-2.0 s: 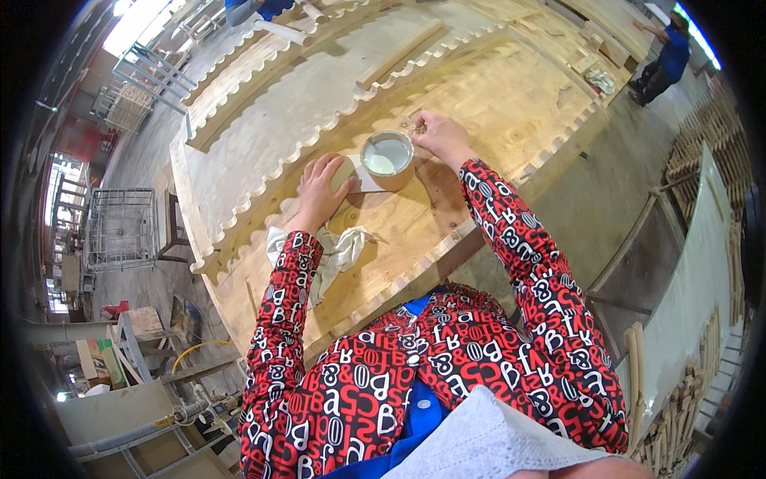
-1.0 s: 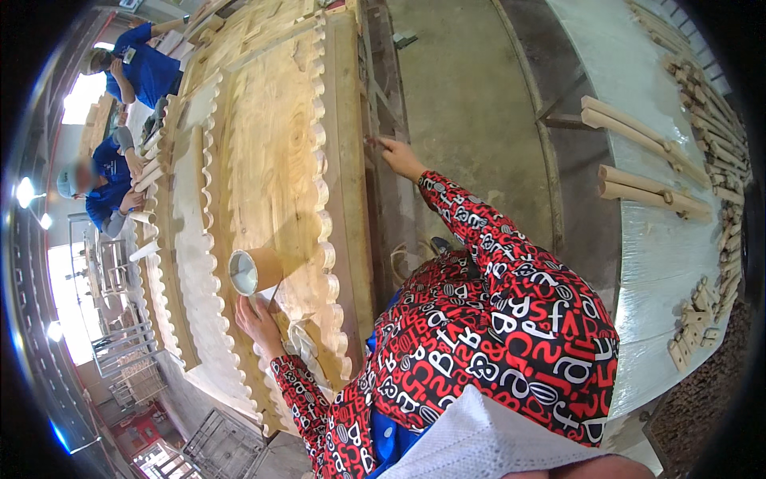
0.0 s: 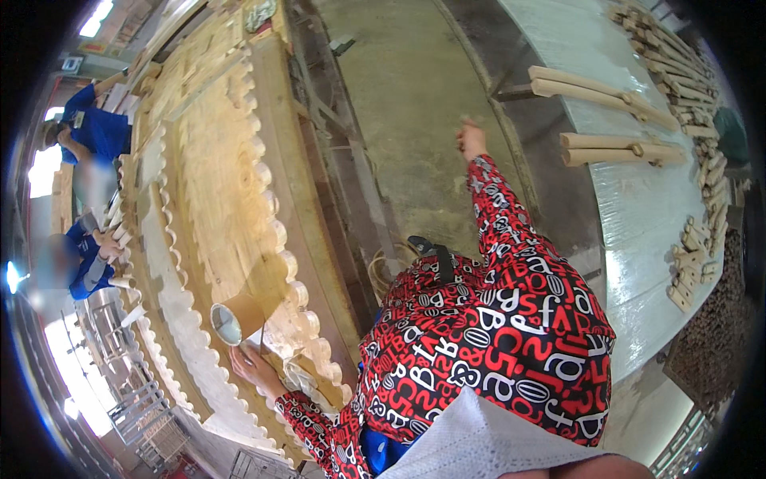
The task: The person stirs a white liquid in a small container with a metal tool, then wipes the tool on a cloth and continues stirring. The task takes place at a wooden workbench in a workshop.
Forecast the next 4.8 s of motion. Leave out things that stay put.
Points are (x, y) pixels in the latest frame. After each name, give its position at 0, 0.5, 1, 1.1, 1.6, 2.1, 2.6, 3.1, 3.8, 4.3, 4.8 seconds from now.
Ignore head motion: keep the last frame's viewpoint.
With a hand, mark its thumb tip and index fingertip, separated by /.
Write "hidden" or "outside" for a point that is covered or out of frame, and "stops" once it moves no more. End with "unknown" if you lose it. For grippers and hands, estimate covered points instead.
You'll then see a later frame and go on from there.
flat metal blade tool: hidden hidden (292, 159) (248, 214) (244, 312) (253, 293) (250, 253) (262, 192) (251, 274) (249, 324) (231, 326)
white cloth rag: (299, 376) (299, 376) (299, 376) (299, 376) (299, 376) (299, 376) (299, 376) (291, 256) (260, 323) (267, 329) (265, 319)
left hand: (245, 346)/(231, 343) (250, 345)/(236, 342) (259, 373)/(249, 367) (265, 360)/(258, 355) (243, 344)/(236, 347) (240, 330)/(235, 327) (243, 300)/(245, 302) (288, 267)/(275, 265) (240, 293)/(221, 293) (230, 332)/(227, 329) (247, 327)/(239, 314)
right hand: (464, 122)/(459, 120) (521, 169)/(517, 165) (297, 188)/(267, 175) (266, 243)/(233, 234) (260, 320)/(239, 328) (267, 299)/(252, 312) (256, 264)/(246, 257) (272, 207)/(259, 199) (257, 299)/(248, 291) (261, 328)/(246, 313) (241, 348)/(240, 347)

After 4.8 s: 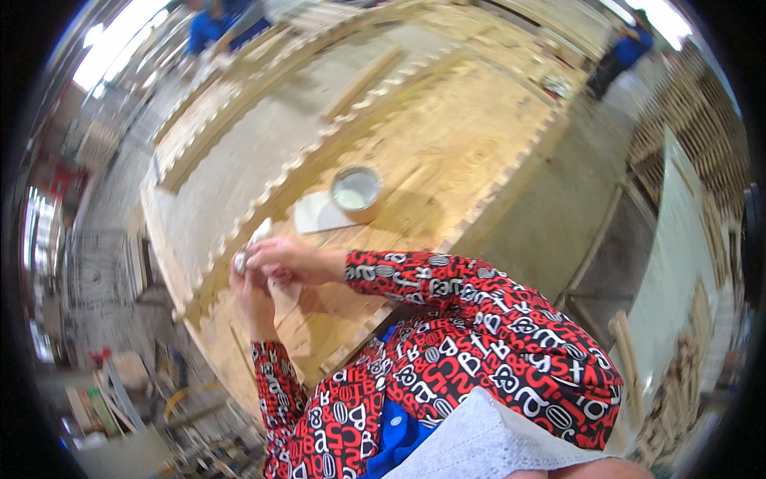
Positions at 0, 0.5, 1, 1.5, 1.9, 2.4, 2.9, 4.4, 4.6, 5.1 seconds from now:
small tan container of white liquid: (357, 194) (357, 194) (357, 194) (357, 194) (357, 194) (357, 194) (332, 200) (323, 246) stops
flat metal blade tool: (239, 249) (223, 237) (226, 221) (266, 201) (262, 254) (345, 136) (344, 153) (338, 236) (325, 231) (351, 234)
white cloth rag: (270, 266) (278, 276) (265, 274) (276, 247) (261, 280) (294, 292) stops
left hand: (245, 266)/(242, 252) (238, 247)/(233, 233) (252, 224)/(255, 210) (249, 241)/(248, 229) (243, 261)/(238, 248) (326, 226)/(303, 182) (334, 235)/(316, 195) (315, 234)/(330, 210) stops
right hand: (247, 266)/(242, 269) (232, 254)/(231, 259) (236, 241)/(228, 244) (251, 240)/(250, 235) (272, 246)/(263, 240) (356, 138)/(363, 136) (360, 156)/(353, 151) (344, 231)/(353, 227) (336, 226)/(346, 224) (359, 228)/(368, 225)

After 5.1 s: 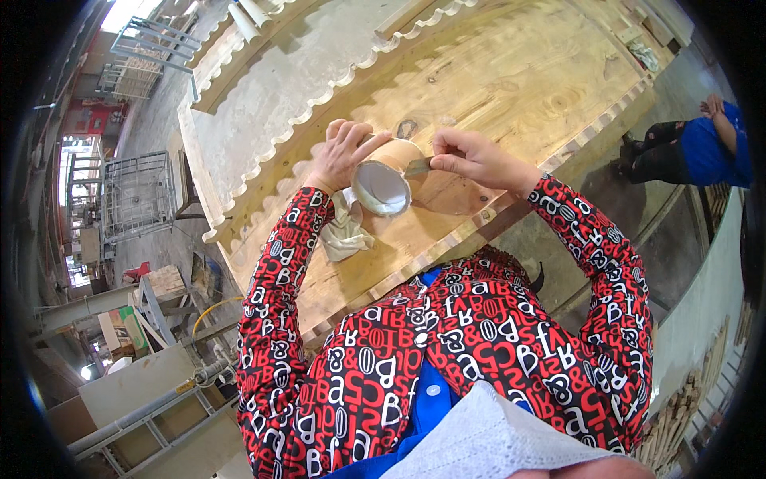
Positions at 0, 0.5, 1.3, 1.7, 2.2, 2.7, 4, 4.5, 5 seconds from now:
small tan container of white liquid: (387, 178) (388, 178) (347, 138) (342, 141) (350, 145) (304, 167) (322, 173) (330, 163) (326, 165)
flat metal blade tool: (418, 166) (399, 172) (326, 101) (330, 112) (387, 130) (278, 122) (365, 145) (333, 127) (361, 135)
left hand: (375, 157)/(393, 133) (372, 156)/(390, 133) (360, 158)/(339, 115) (349, 155)/(334, 118) (352, 154)/(341, 119) (334, 190)/(318, 158) (358, 196)/(333, 145) stops
right hand: (429, 163)/(439, 159) (416, 173)/(428, 168) (338, 97)/(352, 97) (344, 108)/(358, 106) (395, 124)/(407, 120) (293, 112)/(304, 114) (374, 140)/(387, 139) (346, 125)/(354, 130) (371, 134)/(379, 141)

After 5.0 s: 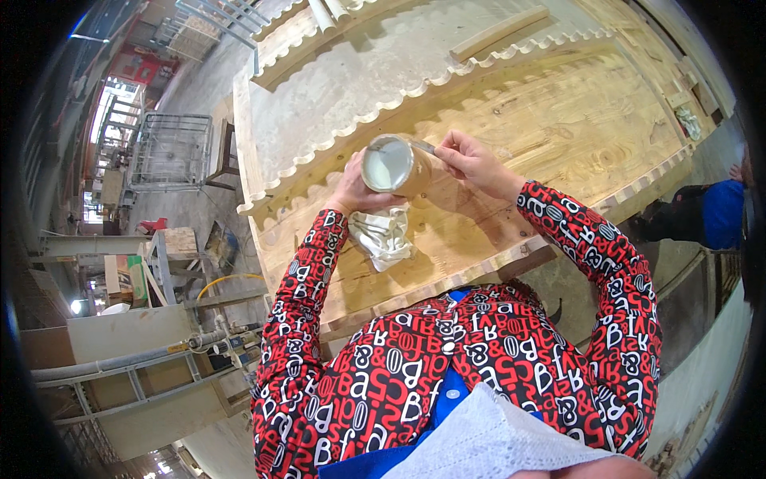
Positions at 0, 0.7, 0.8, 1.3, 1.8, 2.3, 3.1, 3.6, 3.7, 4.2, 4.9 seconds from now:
small tan container of white liquid: (395, 166) (395, 157) (394, 159) (398, 150) (398, 145) (396, 142) (385, 136) (373, 134) (379, 136) (385, 138) (396, 134)
flat metal blade tool: (424, 146) (415, 136) (423, 144) (405, 117) (417, 123) (411, 114) (388, 98) (397, 116) (384, 93) (403, 112) (404, 99)
left hand: (405, 198)/(394, 148) (407, 191)/(391, 143) (404, 191)/(390, 144) (410, 185)/(397, 142) (409, 180)/(395, 148) (409, 171)/(384, 129) (401, 163)/(375, 121) (394, 159)/(367, 123) (396, 161)/(368, 124) (402, 163)/(374, 121) (414, 160)/(383, 118)
right hand: (433, 148)/(439, 155) (422, 139)/(428, 145) (431, 148)/(437, 153) (414, 116)/(417, 121) (426, 127)/(428, 134) (417, 119)/(419, 125) (404, 105)/(409, 108) (410, 116)/(413, 118) (397, 97)/(395, 100) (416, 114)/(419, 119) (420, 105)/(410, 99)

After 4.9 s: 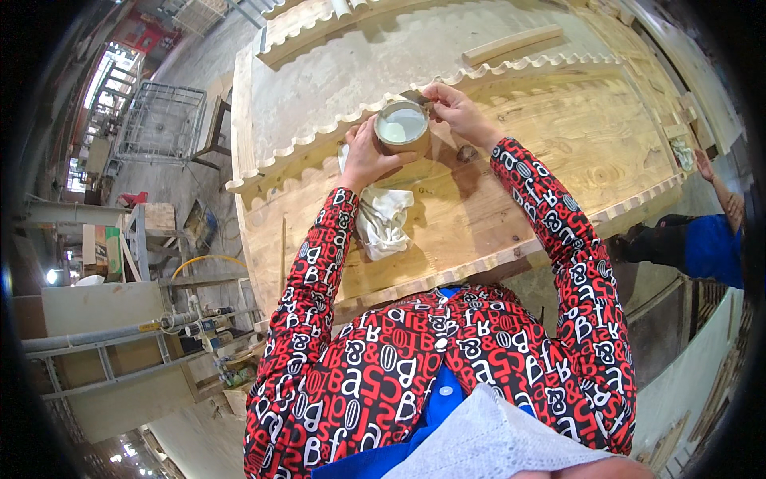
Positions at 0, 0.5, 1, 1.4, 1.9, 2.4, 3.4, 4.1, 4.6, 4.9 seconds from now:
flat metal blade tool: (414, 97) (429, 116) (429, 108) (427, 109) (421, 103) (425, 112) (433, 113) (423, 100) (430, 99) (422, 96)
right hand: (429, 104)/(420, 98) (435, 121)/(429, 116) (431, 123)/(427, 117) (432, 122)/(426, 117) (427, 117)/(421, 109) (431, 126)/(424, 118) (446, 116)/(438, 110) (434, 109)/(430, 103) (434, 112)/(429, 106) (429, 113)/(427, 109)

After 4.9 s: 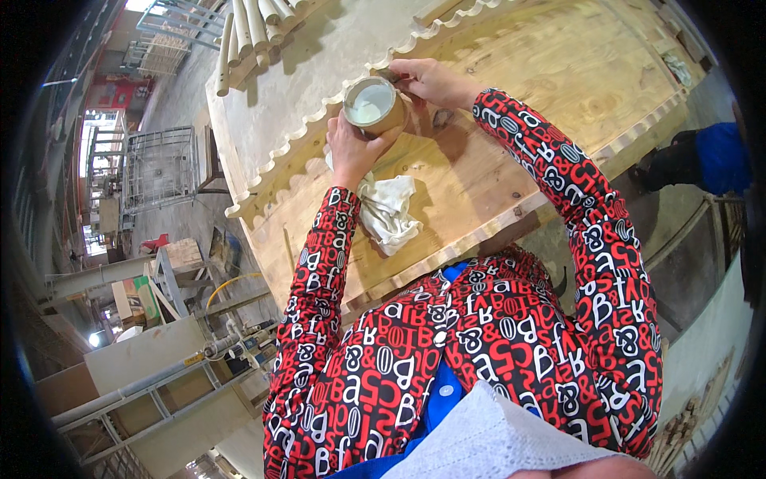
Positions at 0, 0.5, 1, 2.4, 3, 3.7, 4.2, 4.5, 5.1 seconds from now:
flat metal blade tool: (383, 73) (389, 68) (396, 79) (395, 77) (399, 82) (396, 83) (376, 73) (394, 90) (390, 78)
right hand: (395, 88)/(392, 85) (400, 76)/(386, 74) (401, 87)/(395, 84) (403, 80)/(392, 72) (401, 91)/(398, 86) (400, 95)/(398, 89) (389, 74)/(380, 68) (405, 89)/(393, 85) (397, 87)/(386, 80)

